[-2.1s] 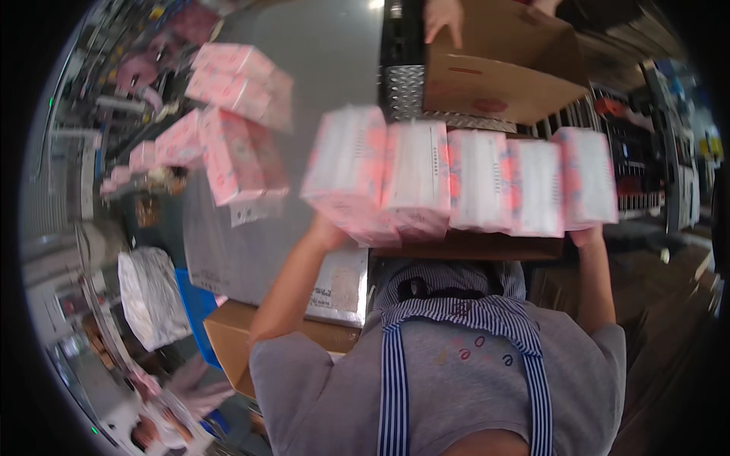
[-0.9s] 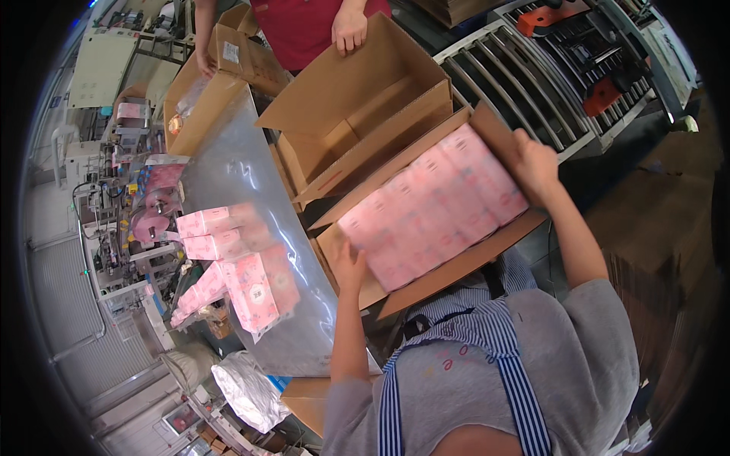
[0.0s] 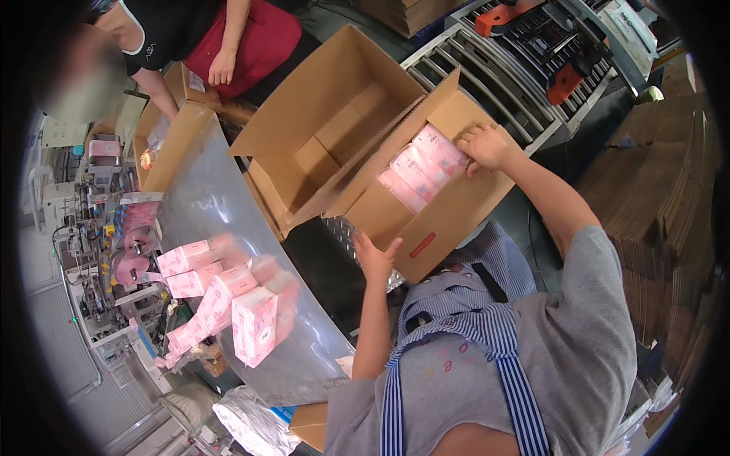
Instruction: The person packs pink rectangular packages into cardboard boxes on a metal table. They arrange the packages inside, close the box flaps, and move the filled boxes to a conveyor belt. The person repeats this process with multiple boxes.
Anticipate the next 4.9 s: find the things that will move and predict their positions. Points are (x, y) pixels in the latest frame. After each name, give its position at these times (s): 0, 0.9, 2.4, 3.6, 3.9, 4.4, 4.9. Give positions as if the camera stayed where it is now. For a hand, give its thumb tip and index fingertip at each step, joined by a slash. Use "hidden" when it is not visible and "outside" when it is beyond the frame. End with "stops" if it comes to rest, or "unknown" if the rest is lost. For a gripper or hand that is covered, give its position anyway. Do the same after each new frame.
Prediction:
cardboard box: (424, 186) (500, 61) (573, 22) hidden hidden hidden hidden
cardboard box: hidden hidden hidden (621, 208) (452, 201) (438, 177) (453, 209)
left hand: (396, 238)/(366, 227) (434, 179)/(413, 186) (412, 256)/(407, 256) (417, 267)/(400, 274) (365, 261)/(354, 261) (341, 224)/(315, 217) (300, 250)/(295, 245)
right hand: (474, 164)/(467, 149) (486, 49)/(490, 37) (604, 121)/(609, 102) unknown

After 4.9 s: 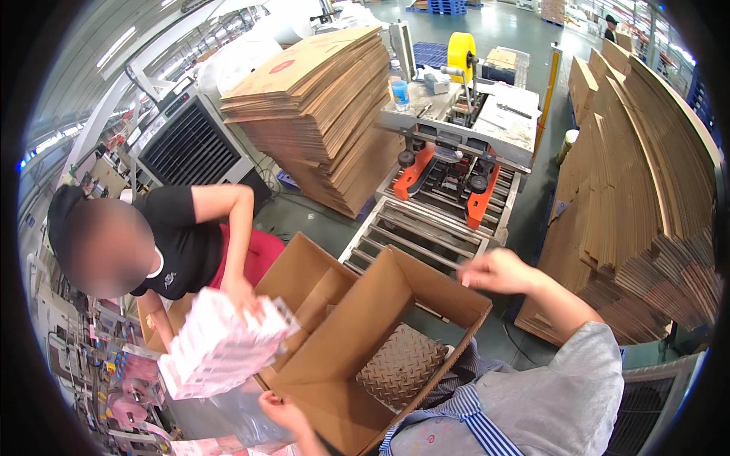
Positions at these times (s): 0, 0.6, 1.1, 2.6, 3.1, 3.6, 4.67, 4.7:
cardboard box: (382, 348) (378, 355) (377, 364) (406, 350) (381, 379) (347, 396) stops
pair of pink packages: hidden hidden hidden outside outside outside (369, 400) (368, 402)
left hand: (287, 395)/(282, 392) (351, 380)/(348, 370) (379, 396)/(374, 387) (358, 416)/(363, 418) (330, 432)/(323, 428) outside (299, 417)/(298, 418) (277, 422)/(274, 422)
right hand: (463, 300)/(464, 290) (450, 377)/(424, 361) (370, 314)/(364, 304) (448, 266)/(436, 248) (428, 301)/(416, 283) outside (380, 392)/(371, 381) (378, 392)/(368, 380)

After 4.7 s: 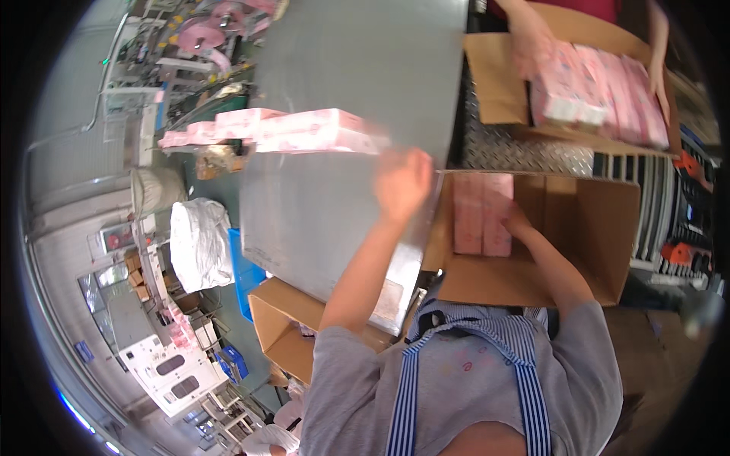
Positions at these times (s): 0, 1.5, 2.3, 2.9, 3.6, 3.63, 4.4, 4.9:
cardboard box: (536, 239) (536, 239) (536, 239) (536, 239) (536, 239) (536, 239) (519, 244) (520, 240)
bunch of three pink packages: hidden (316, 182) (345, 232) (500, 240) (551, 217) stops
left hand: (423, 165)/(415, 158) (320, 213)/(316, 202) (321, 238)/(311, 227) (445, 283)/(440, 255) (446, 284)/(445, 269) (432, 289)/(430, 275) (372, 316)/(354, 314) (364, 330)/(365, 329)
right hand: (501, 219)/(505, 200) (371, 186)/(380, 148) (389, 211)/(389, 171) (545, 286)/(564, 226) (561, 182)/(562, 176) (562, 181)/(561, 176) (506, 286)/(496, 272) (513, 280)/(503, 264)

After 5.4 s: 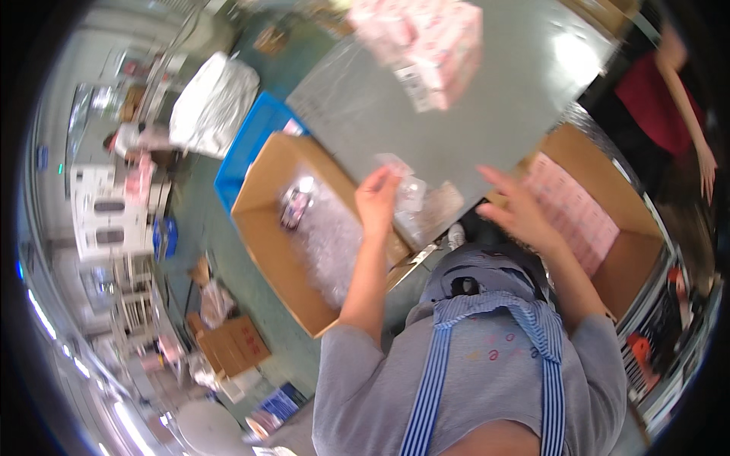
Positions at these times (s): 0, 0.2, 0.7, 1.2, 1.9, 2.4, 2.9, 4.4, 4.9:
small clear plastic packet: (401, 182) (518, 179) hidden hidden hidden hidden hidden hidden hidden
pair of pink packages: hidden (436, 36) (436, 36) (436, 36) (451, 34) (466, 59) (507, 97) (543, 197) (543, 197)
bunch of three pink packages: hidden hidden hidden hidden hidden (411, 3) (411, 3) (473, 68) (486, 76)
left hand: (398, 174)/(396, 168) (509, 159)/(513, 164) (412, 169)/(405, 166) (365, 235)/(347, 244) (429, 32)/(418, 24) (449, 47)/(438, 37) (468, 107)/(445, 66) (435, 54)/(420, 51) (408, 78)/(423, 89)
right hand: (486, 212)/(488, 172) (523, 180)/(528, 157) (580, 230)/(579, 231) (560, 244)/(559, 241) (560, 229)/(559, 220) (522, 137)/(521, 131) (516, 124)/(530, 109) (548, 77)/(540, 82) (554, 94)/(544, 89)

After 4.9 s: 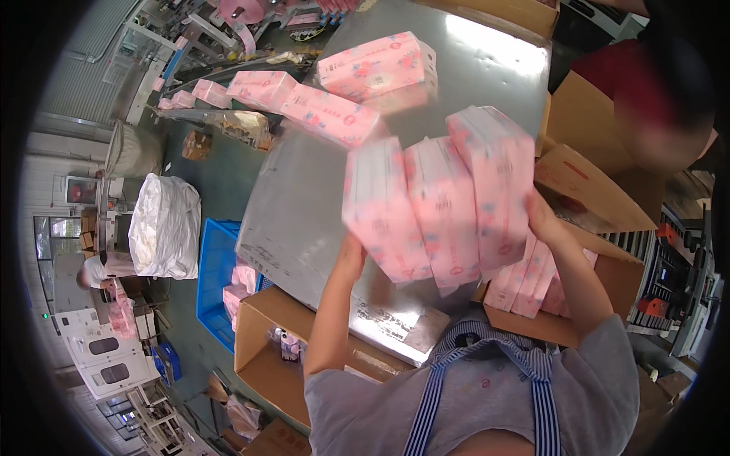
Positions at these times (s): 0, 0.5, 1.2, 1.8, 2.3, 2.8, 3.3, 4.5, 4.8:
cardboard box: (565, 291) (565, 291) (565, 291) (565, 291) (604, 286) (607, 282) (606, 288) (681, 274) (684, 276)
pair of pink packages: (519, 279) (519, 279) (519, 279) (519, 279) (566, 277) (578, 276) hidden hidden hidden
bunch of three pink packages: (441, 203) (580, 272) (590, 279) (589, 284) (620, 291) (611, 288) hidden hidden hidden
left hand: (354, 223)/(371, 212) (512, 263)/(525, 256) (556, 300)/(562, 287) (550, 308)/(555, 294) (537, 268)/(542, 245) (558, 293)/(557, 267) (542, 276)/(533, 257) (650, 251)/(642, 246) (593, 287)/(588, 282)
right hand: (522, 198)/(503, 173) (600, 331)/(606, 282) (602, 279)/(609, 256) (600, 280)/(601, 267) (638, 298)/(641, 295) (601, 333)/(609, 304) (621, 288)/(629, 283) (647, 291)/(660, 282) (656, 289)/(666, 283)

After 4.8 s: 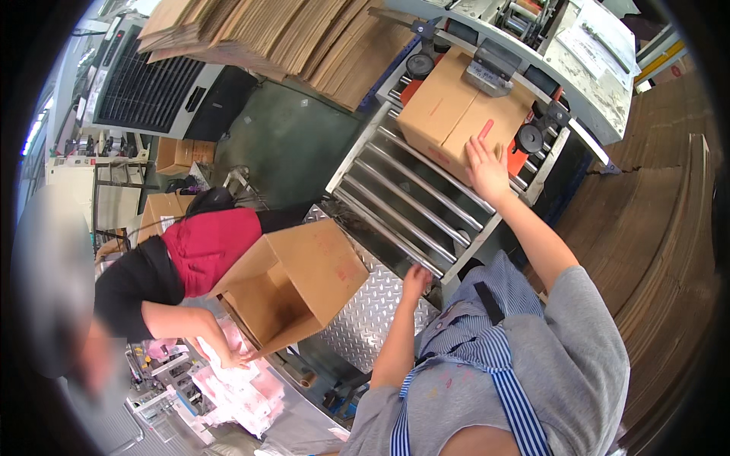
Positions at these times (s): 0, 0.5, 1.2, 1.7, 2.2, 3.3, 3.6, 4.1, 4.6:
cardboard box: (465, 114) (501, 113) (501, 113) hidden hidden hidden hidden hidden hidden
cardboard box: hidden hidden hidden hidden (383, 410) (348, 384) (353, 366) (349, 377) (356, 362)
left hand: (423, 270)/(421, 264) (381, 351)/(379, 349) (409, 316)/(410, 308) (431, 343)/(421, 329) (342, 413)/(334, 416) (310, 395)/(305, 393) (337, 359)/(336, 348) (363, 387)/(360, 381) (308, 389)/(294, 387)
right hand: (472, 170)/(472, 144) (513, 293)/(522, 276) unknown

